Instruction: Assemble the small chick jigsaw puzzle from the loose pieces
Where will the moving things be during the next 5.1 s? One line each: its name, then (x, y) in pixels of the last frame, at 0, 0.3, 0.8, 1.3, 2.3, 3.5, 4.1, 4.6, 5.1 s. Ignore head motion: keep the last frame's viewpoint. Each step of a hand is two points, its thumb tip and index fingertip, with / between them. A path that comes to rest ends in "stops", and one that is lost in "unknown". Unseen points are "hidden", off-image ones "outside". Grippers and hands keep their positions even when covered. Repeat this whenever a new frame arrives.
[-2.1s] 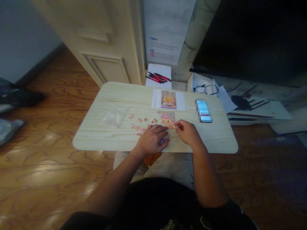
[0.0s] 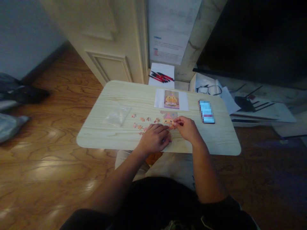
small loose jigsaw piece: (174, 123) (171, 121) (169, 121) (168, 121) (163, 122) (169, 129) (196, 130) (192, 131) (195, 131)
left hand: (169, 139)/(170, 135) (169, 138)/(169, 135) (169, 137)/(168, 136) (168, 138)/(167, 137) (159, 136)/(160, 134) (158, 135)/(159, 128) (162, 137)/(164, 129) stops
right hand: (176, 124)/(173, 122) (174, 123)/(172, 122) (172, 124)/(168, 123) (171, 124)/(168, 122) (164, 124)/(163, 124) (172, 130)/(167, 129) (198, 131)/(194, 129) (194, 132)/(191, 131) (197, 132)/(193, 130)

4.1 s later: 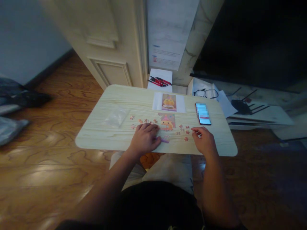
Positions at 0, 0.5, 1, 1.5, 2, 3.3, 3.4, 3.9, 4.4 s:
small loose jigsaw piece: (192, 131) (188, 132) (192, 132) (190, 132) (186, 132) (178, 133) (176, 133) (176, 135) (166, 135)
left hand: (159, 138)/(161, 130) (156, 137)/(159, 130) (158, 137)/(160, 129) (163, 141)/(163, 138) (157, 137)/(159, 133) (163, 140)/(163, 130) (163, 140)/(164, 130) (163, 141)/(164, 133) (162, 140)/(162, 134)
right hand: (194, 132)/(191, 130) (191, 133)/(188, 132) (193, 133)/(190, 131) (192, 134)/(190, 133) (187, 133)/(186, 133) (178, 133)/(177, 133) (177, 132)/(177, 132) (176, 135)/(174, 135) (168, 136)/(165, 136)

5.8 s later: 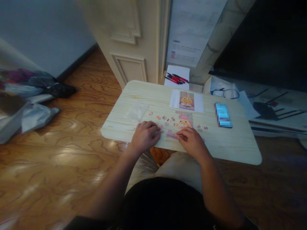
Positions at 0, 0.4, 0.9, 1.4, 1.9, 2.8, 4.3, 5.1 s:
small loose jigsaw piece: hidden hidden (195, 135) (199, 135) (199, 134) (195, 138) (203, 137) (193, 131)
purple strip of joined jigsaw edge pieces: (173, 135) (179, 138) (185, 137) (188, 138) (188, 136) (185, 136) stops
left hand: (160, 133)/(160, 130) (170, 136)/(171, 133) (176, 145)/(180, 141) (179, 147)/(183, 139) (176, 144)/(181, 136) (173, 145)/(177, 140) (176, 146)/(179, 141) (176, 145)/(179, 140)
right hand: (180, 136)/(176, 135) (187, 138)/(182, 137) (200, 136)/(194, 134) (201, 136)/(198, 133) (201, 135)/(198, 133) (195, 139)/(193, 137) (205, 137)/(201, 136) (195, 133)/(192, 132)

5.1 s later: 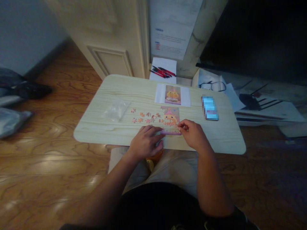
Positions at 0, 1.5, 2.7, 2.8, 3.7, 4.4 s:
small loose jigsaw piece: (178, 127) (167, 127) (172, 135) (173, 135) (175, 133) (176, 133)
left hand: (161, 143)/(165, 137) (161, 142)/(165, 136) (154, 137)/(154, 137) (152, 135)/(150, 136) (148, 128)/(149, 127) (148, 130)/(148, 124)
right hand: (181, 129)/(178, 128) (172, 128)/(166, 128) (174, 137)/(172, 137) (175, 136)/(172, 136) (177, 134)/(175, 134) (178, 134)/(175, 134)

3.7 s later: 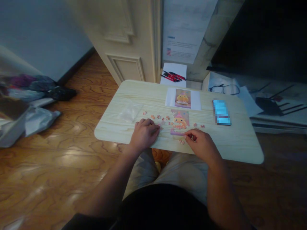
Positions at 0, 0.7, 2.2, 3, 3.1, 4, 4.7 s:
small loose jigsaw piece: (185, 136) (186, 136) (212, 139) (196, 129) stops
left hand: (159, 130)/(160, 129) (158, 132)/(159, 126) (177, 142)/(179, 137) (177, 147)/(181, 142) (177, 147)/(181, 142) (177, 149)/(181, 143) (175, 151)/(180, 147)
right hand: (187, 137)/(184, 137) (188, 137)/(185, 137) (214, 140)/(211, 138) (198, 130)/(195, 129) stops

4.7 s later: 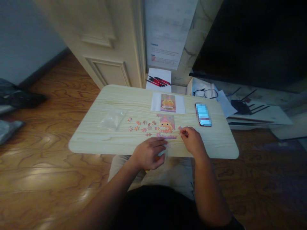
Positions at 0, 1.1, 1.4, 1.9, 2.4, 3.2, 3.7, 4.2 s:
small loose jigsaw piece: (181, 134) (181, 133) (181, 133) (172, 129) (165, 122) (164, 121) (163, 122) hidden
left hand: (162, 157)/(167, 152) (162, 156)/(168, 149) (163, 156)/(168, 148) (162, 136)/(164, 130) (166, 127)/(165, 120) (163, 122)/(163, 121) (160, 127)/(160, 127) (153, 120)/(156, 118)
right hand: (182, 133)/(180, 133) (182, 133)/(180, 133) (182, 134)/(180, 133) (174, 129)/(171, 128) (166, 120)/(167, 119) (164, 121)/(165, 120) (165, 123)/(168, 119) (171, 119)/(174, 115)

